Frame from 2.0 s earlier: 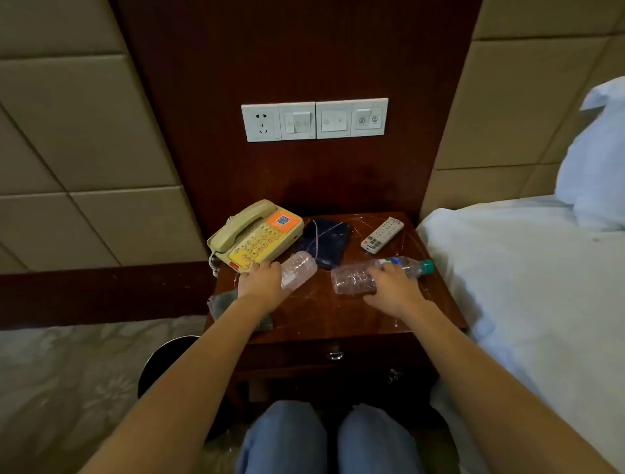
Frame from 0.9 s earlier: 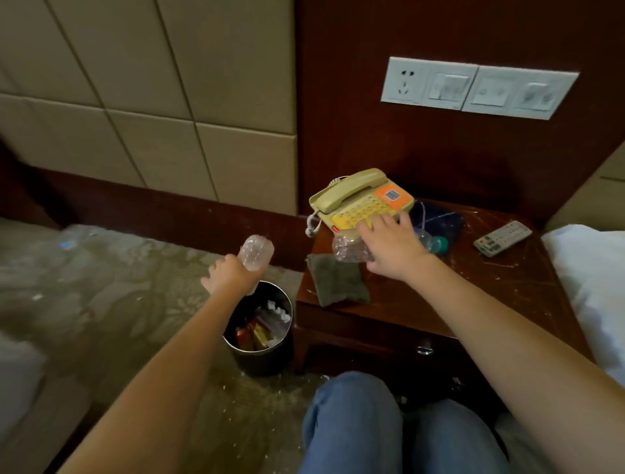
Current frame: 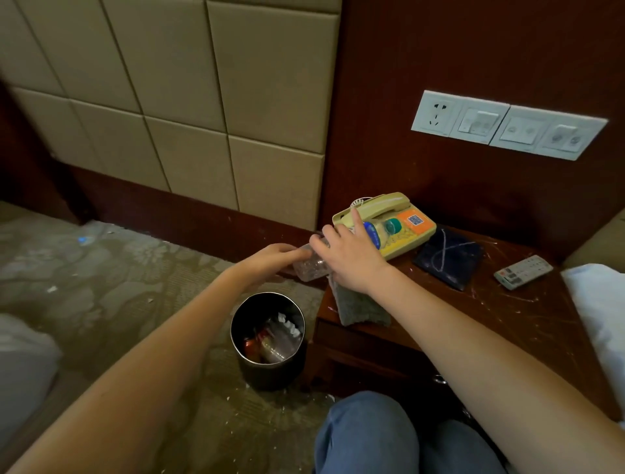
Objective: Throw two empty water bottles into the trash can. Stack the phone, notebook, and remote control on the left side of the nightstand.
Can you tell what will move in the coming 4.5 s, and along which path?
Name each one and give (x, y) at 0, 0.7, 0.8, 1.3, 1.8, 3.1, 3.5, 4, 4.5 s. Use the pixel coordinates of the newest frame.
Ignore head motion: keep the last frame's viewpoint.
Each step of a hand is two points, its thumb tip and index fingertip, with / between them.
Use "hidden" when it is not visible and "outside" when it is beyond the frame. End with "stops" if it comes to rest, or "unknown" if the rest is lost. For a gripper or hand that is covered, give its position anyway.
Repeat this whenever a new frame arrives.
plastic bottle with green cap and blue label: (347, 248) (265, 306) (264, 309) (281, 342) hidden hidden hidden hidden hidden
yellow corded telephone: (389, 224) (389, 224) (389, 224) (389, 224) (389, 224) (381, 233) (376, 228) (381, 227) (381, 227)
left hand: (313, 249)/(311, 256) (227, 293)/(213, 302) (241, 294)/(215, 292) (315, 255)/(313, 256) (396, 285)/(388, 276) (342, 211)/(332, 219) (334, 230)/(330, 237) (343, 230)/(341, 239) (340, 224)/(341, 231)
right hand: (332, 264)/(315, 235) (316, 283)/(312, 266) (323, 284)/(320, 269) (364, 279)/(363, 262) (450, 308)/(451, 300) (397, 241)/(408, 243) (410, 231)/(402, 229) (406, 228)/(405, 222) (412, 235)/(411, 219)

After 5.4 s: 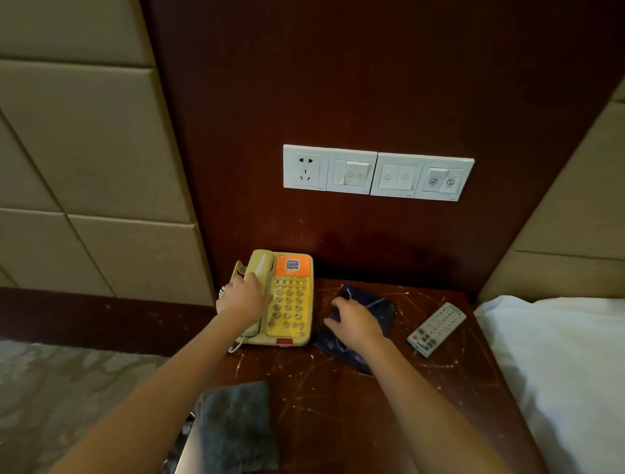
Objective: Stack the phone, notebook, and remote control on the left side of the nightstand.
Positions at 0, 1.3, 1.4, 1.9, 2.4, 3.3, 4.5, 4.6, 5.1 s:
dark blue notebook: (359, 324) (359, 324) (359, 324) (361, 327) (357, 312) (294, 296) stops
white remote control: (436, 329) (436, 329) (436, 329) (436, 329) (436, 329) (436, 329) (317, 264) (295, 277) (275, 291)
left hand: (270, 293)/(250, 275) (274, 324)/(256, 271) (300, 322)/(291, 276) (346, 317)/(326, 317) (330, 312)/(329, 314) (292, 295)/(283, 299) (279, 274)/(289, 275) (268, 276)/(277, 276) (273, 292)/(265, 283)
right hand: (324, 317)/(332, 298) (320, 337)/(327, 314) (337, 340)/(341, 320) (373, 333)/(381, 330) (382, 327)/(380, 312) (325, 307)/(334, 288) (302, 284)/(304, 267) (285, 298)/(283, 280) (284, 297)/(283, 285)

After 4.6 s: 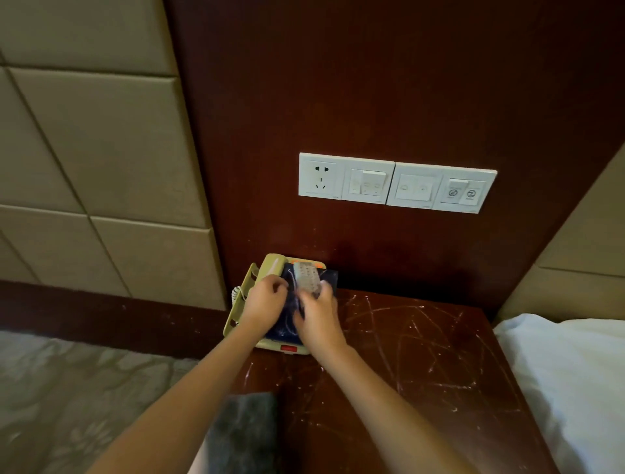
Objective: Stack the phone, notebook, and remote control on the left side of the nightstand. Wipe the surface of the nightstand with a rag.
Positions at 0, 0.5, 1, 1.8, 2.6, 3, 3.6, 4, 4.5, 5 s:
white remote control: (307, 286) (286, 299) stops
gray-green rag: (241, 434) (241, 434) (241, 434) outside outside outside outside outside outside outside
left hand: (280, 284)/(288, 284) (283, 300)/(276, 291) (253, 345)/(252, 343) outside (298, 440)/(296, 456) outside outside (310, 465)/(302, 417) outside/(301, 434) (306, 462)/(300, 415)
right hand: (296, 307)/(295, 288) (295, 306)/(294, 293) (271, 383)/(276, 388) (267, 423)/(258, 418) outside/(306, 471) outside outside outside/(330, 433) outside/(328, 451) outside/(332, 428)

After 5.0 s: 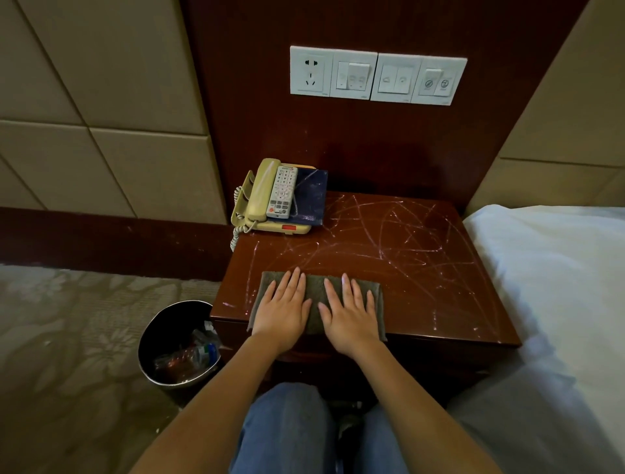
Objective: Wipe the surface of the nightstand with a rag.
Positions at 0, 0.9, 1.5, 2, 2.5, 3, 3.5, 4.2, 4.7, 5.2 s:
gray-green rag: (316, 305) (312, 281) (294, 318) (284, 292) (280, 263) (270, 287) (265, 315) (274, 273) (275, 266) (291, 300)
left hand: (309, 293)/(302, 267) (304, 271)/(296, 247) (284, 310)/(276, 281) (273, 281)/(268, 255) (270, 252)/(266, 231) (261, 276)/(254, 253) (253, 307)/(244, 278) (259, 263)/(251, 242) (261, 257)/(253, 235) (280, 291)/(271, 265)
right hand: (321, 300)/(328, 276) (314, 280)/(320, 259) (291, 316)/(304, 288) (280, 289)/(293, 266) (278, 258)/(289, 240) (267, 284)/(279, 262) (260, 316)/(272, 286) (265, 269)/(276, 249) (267, 262)/(276, 242) (286, 298)/(293, 274)

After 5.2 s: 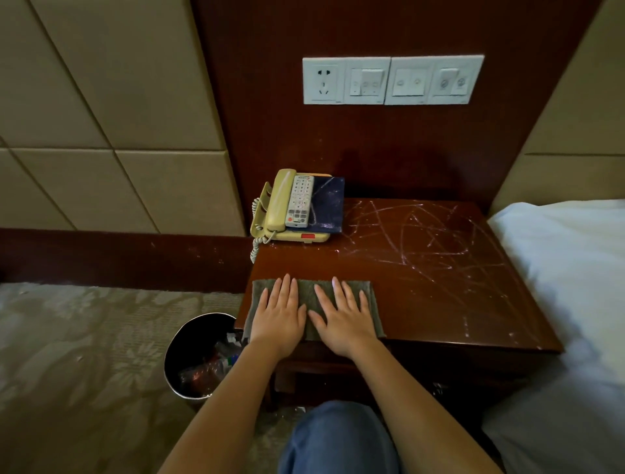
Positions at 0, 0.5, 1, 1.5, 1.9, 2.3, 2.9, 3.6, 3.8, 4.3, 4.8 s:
gray-green rag: (314, 310) (409, 322) (485, 325) (485, 297) (476, 269) (476, 277) (484, 327) (478, 294) (468, 273) (460, 245) (462, 273)
left hand: (304, 301)/(293, 274) (404, 312)/(394, 281) (479, 314)/(468, 283) (483, 287)/(474, 261) (476, 259)/(467, 238) (474, 266)/(465, 244) (476, 316)/(464, 285) (469, 281)/(458, 256) (464, 263)/(454, 240) (457, 235)/(448, 217) (456, 263)/(446, 242)
right hand: (310, 308)/(316, 283) (411, 322)/(417, 295) (497, 328)/(494, 299) (489, 292)/(499, 272) (482, 264)/(488, 247) (482, 270)/(490, 254) (512, 327)/(491, 297) (478, 284)/(481, 264) (469, 267)/(476, 248) (463, 238)/(469, 223) (463, 270)/(469, 250)

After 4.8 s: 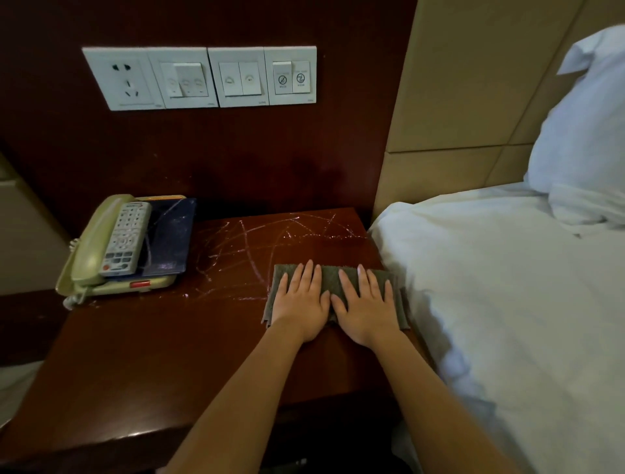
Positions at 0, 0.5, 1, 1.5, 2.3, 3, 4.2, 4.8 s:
gray-green rag: (335, 295) (336, 324) (335, 275) (327, 226) (332, 284) (336, 290) (333, 223) (322, 291)
left hand: (326, 286)/(317, 260) (326, 313)/(317, 282) (327, 266)/(318, 242) (327, 221)/(319, 205) (323, 277)/(314, 252) (332, 292)/(331, 267) (334, 224)/(327, 208) (317, 296)/(311, 270)
right hand: (333, 293)/(341, 267) (337, 326)/(343, 290) (334, 268)/(341, 247) (332, 223)/(337, 210) (330, 282)/(338, 258) (336, 292)/(341, 269) (337, 226)/(344, 212) (321, 299)/(332, 272)

